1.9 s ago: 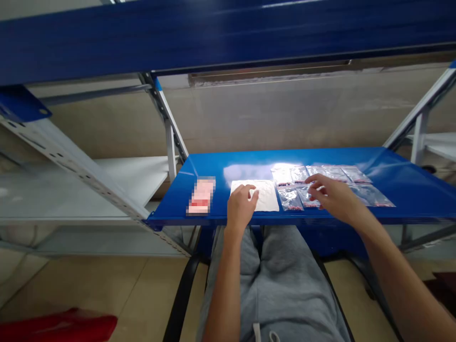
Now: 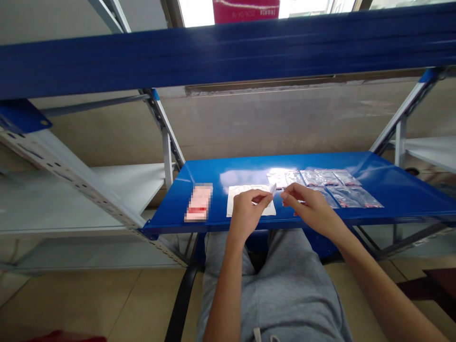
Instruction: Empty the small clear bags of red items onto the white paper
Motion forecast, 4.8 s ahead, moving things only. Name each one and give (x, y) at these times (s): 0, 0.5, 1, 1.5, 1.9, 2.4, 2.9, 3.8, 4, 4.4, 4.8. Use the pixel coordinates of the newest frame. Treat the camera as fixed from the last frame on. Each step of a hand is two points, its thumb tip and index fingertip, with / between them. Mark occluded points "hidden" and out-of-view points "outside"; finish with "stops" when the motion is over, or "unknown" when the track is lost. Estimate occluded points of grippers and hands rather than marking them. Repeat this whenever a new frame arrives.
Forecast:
small clear zip bag: (279, 197) (258, 196) (253, 205) (255, 200) (261, 200) (267, 199) (259, 200) (250, 200) (250, 201) (250, 200) (242, 197)
left hand: (272, 196)/(274, 198) (263, 192)/(259, 193) (255, 197)/(252, 201) (251, 195)/(253, 198) (256, 196)/(260, 198) (255, 194)/(267, 195) (252, 198)/(261, 194) (246, 200)/(245, 192) (246, 205)/(244, 195) (242, 200)/(240, 193) (239, 209)/(230, 190)
right hand: (281, 193)/(284, 200) (255, 186)/(260, 192) (257, 197)/(255, 203) (257, 195)/(260, 202) (264, 195)/(268, 201) (270, 193)/(273, 204) (266, 199)/(267, 207) (259, 200)/(258, 197) (258, 203)/(259, 199) (257, 198)/(262, 196) (254, 192)/(254, 190)

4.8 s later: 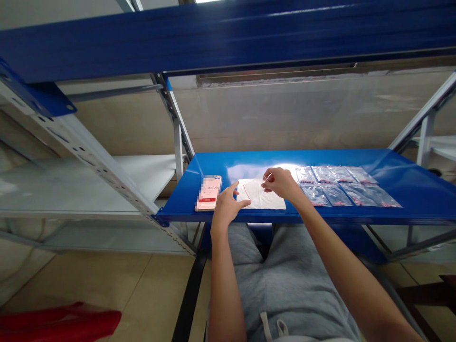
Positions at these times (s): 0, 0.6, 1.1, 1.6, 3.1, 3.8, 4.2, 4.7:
small clear zip bag: (252, 189) (245, 189) (242, 190) (242, 189) (250, 174) (249, 165) (244, 169) (245, 169)
left hand: (249, 201)/(239, 182) (250, 202)/(242, 185) (252, 199)/(242, 187) (252, 199)/(242, 189) (236, 187)/(236, 182) (247, 163)/(244, 154) (244, 166)/(240, 157) (247, 159)/(246, 158)
right hand: (264, 185)/(264, 183) (257, 180)/(251, 179) (253, 180)/(247, 179) unknown

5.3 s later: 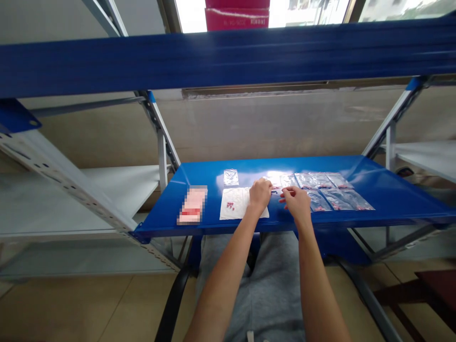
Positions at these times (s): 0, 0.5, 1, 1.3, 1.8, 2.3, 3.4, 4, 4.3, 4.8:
small clear zip bag: (273, 182) (270, 190) (260, 194) (256, 197) (253, 199) (250, 196) (249, 202) (250, 201) (249, 202) (242, 201)
bunch of small red items: (274, 191) (268, 195) (263, 201) (258, 202) (244, 205) hidden hidden hidden hidden hidden
left hand: (271, 185)/(272, 188) (268, 195)/(268, 190) (258, 200)/(255, 197) (251, 195)/(252, 194) (241, 190)/(242, 194) (241, 189)/(241, 187) (250, 196)/(254, 195) (251, 198)/(255, 194) (248, 195)/(254, 197) (233, 194)/(241, 192)
right hand: (284, 189)/(281, 192) (274, 183)/(275, 180) (263, 187)/(263, 184) (263, 191)/(265, 181) (265, 193)/(266, 194) (259, 197)/(260, 195) (249, 194)/(250, 200) (252, 197)/(251, 203) stops

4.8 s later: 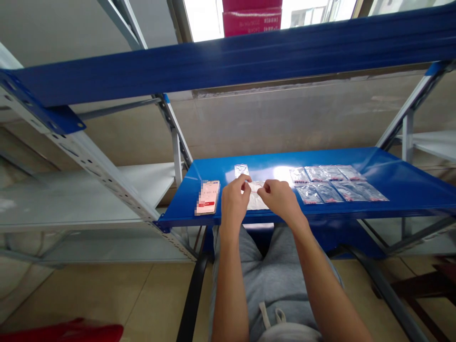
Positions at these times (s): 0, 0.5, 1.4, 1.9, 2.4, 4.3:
small clear zip bag: (254, 191) (249, 194) (244, 191) (241, 180) (237, 182) (236, 181)
left hand: (246, 185)/(253, 183) (247, 188)/(252, 184) (240, 191)/(238, 182) (233, 189)/(233, 179) (245, 191)/(238, 179) (245, 189)/(239, 185)
right hand: (263, 189)/(263, 196) (251, 189)/(255, 200) (251, 190)/(253, 189) (248, 177)/(251, 177) (247, 175)/(244, 178) unknown

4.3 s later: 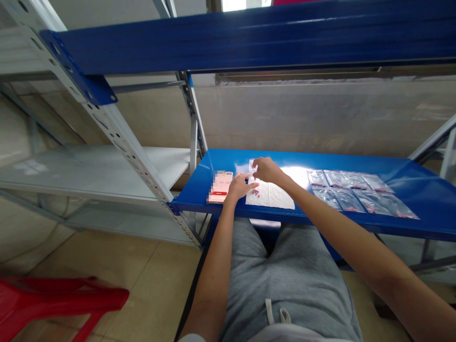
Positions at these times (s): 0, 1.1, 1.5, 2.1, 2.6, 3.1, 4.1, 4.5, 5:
small clear zip bag: (250, 175) (251, 175) (250, 175) (252, 175) (253, 175) (259, 168) (276, 172) stops
left hand: (258, 184)/(252, 180) (257, 184)/(252, 178) (257, 184)/(252, 179) (258, 184)/(252, 176) (259, 184)/(252, 176) (254, 181)/(251, 175) (252, 174)/(252, 176) stops

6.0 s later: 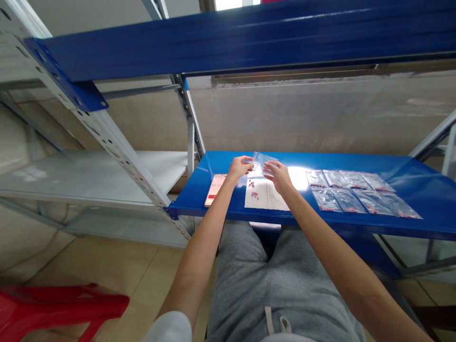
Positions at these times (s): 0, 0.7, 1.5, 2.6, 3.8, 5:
small clear zip bag: (264, 163) (254, 165) stops
small clear zip bag: (326, 199) (326, 199) (326, 199) (305, 192) (281, 189) (282, 190)
left hand: (256, 166)/(255, 161) (250, 167)/(246, 158) (250, 162)/(250, 154) (302, 195)/(305, 186) (276, 184)/(274, 177) (287, 185)/(284, 190)
right hand: (264, 164)/(267, 163) (263, 169)/(259, 167) (276, 171)/(273, 169) (308, 184)/(307, 182) (290, 180)/(288, 177) (279, 182)/(281, 185)

